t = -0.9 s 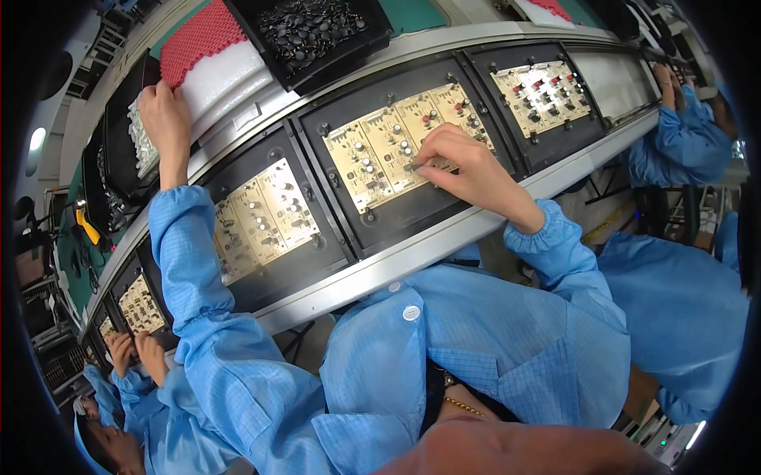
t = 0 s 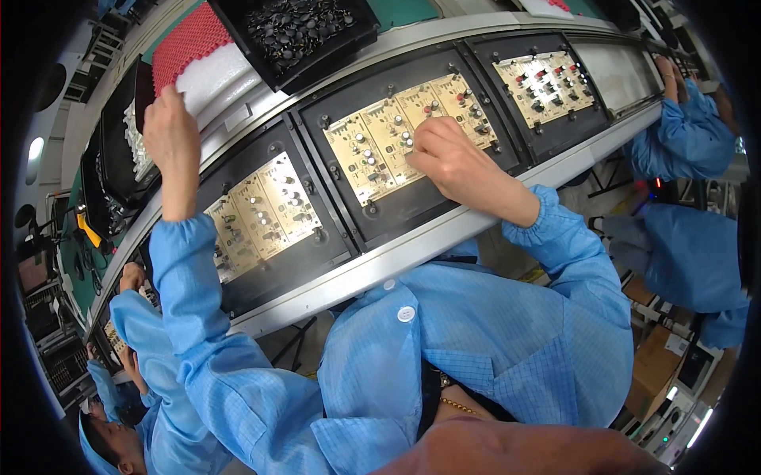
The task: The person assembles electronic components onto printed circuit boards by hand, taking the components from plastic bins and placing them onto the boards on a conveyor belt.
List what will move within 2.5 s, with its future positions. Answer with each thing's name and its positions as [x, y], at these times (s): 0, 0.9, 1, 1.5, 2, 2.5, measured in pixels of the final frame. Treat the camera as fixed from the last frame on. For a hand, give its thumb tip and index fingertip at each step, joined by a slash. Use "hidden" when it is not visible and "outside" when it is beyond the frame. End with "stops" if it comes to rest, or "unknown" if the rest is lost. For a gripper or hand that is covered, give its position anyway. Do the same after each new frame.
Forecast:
small black disc component: hidden hidden hidden [396, 36] [424, 57] [431, 116]
left hand: [178, 102]/[178, 97] [388, 128]/[389, 121] [390, 125]/[391, 119] [390, 121]/[392, 115] [395, 124]/[400, 118] [307, 107]/[313, 89]
right hand: [430, 169]/[417, 161] [287, 19]/[287, 17] [287, 15]/[288, 13] [404, 45]/[400, 35] [432, 67]/[429, 54] [435, 123]/[433, 111]

